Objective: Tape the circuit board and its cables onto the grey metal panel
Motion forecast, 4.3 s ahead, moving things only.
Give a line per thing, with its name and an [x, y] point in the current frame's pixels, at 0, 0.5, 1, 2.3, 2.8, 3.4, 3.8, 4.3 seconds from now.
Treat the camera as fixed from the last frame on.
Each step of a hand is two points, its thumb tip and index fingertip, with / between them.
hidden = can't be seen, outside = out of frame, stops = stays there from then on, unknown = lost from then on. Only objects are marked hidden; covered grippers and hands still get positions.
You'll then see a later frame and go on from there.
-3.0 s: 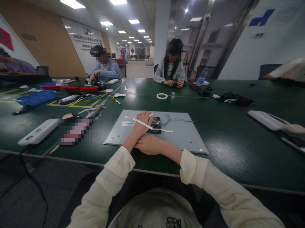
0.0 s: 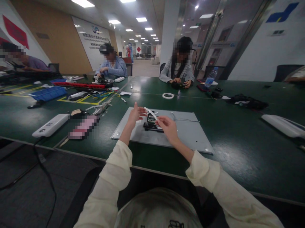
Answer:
white tape strip: [151, 113] [148, 116] [147, 124] [147, 127] stops
left hand: [138, 103]/[145, 111] [147, 110]/[145, 111] [146, 117]/[147, 119] [146, 120]/[145, 121] [144, 120]/[144, 122] [143, 117]/[144, 116] [145, 110]/[143, 109] [146, 111]/[145, 109]
right hand: [157, 121]/[157, 119] [152, 128]/[150, 126] [151, 134]/[147, 136] [150, 138]/[149, 140] [150, 140]/[150, 142] [149, 140]/[150, 141] [153, 132]/[151, 133] [154, 130]/[152, 130]

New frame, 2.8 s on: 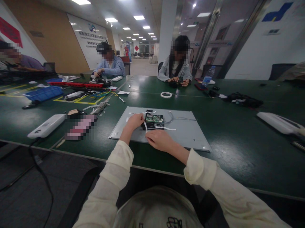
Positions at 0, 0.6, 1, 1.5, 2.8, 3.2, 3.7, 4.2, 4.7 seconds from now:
left hand: [142, 120]/[143, 121] [141, 116]/[143, 116] [144, 109]/[142, 108] [144, 111]/[144, 109] [145, 108]/[146, 109] [146, 109]/[145, 109] [144, 112]/[146, 110] stops
right hand: [148, 139]/[149, 141] [147, 139]/[149, 140] [151, 131]/[149, 132] [152, 129]/[150, 129] [152, 111]/[153, 115] [153, 112]/[153, 114] [152, 114]/[153, 115] stops

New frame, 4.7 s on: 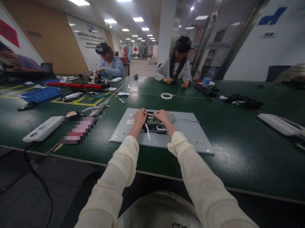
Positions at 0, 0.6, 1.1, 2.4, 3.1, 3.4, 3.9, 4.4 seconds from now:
right hand: [152, 115]/[155, 117] [152, 116]/[155, 117] [154, 116]/[155, 117] [159, 115]/[159, 109] [167, 124]/[166, 128] [170, 126]/[170, 132] [160, 131]/[156, 125] [150, 145]/[145, 136]

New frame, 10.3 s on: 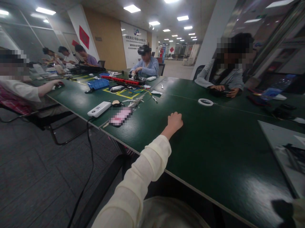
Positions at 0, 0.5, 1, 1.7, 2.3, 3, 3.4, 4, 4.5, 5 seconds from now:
circuit board with cables: [296, 158] [296, 158] [255, 129] [199, 132] [200, 134] [194, 131] stops
white tape strip: hidden hidden [256, 148] [207, 150] [199, 147] [197, 145] stops
left hand: [181, 120]/[181, 120] [180, 120]/[181, 120] [181, 119]/[182, 119] [191, 118]/[191, 118] [193, 128]/[194, 127] stops

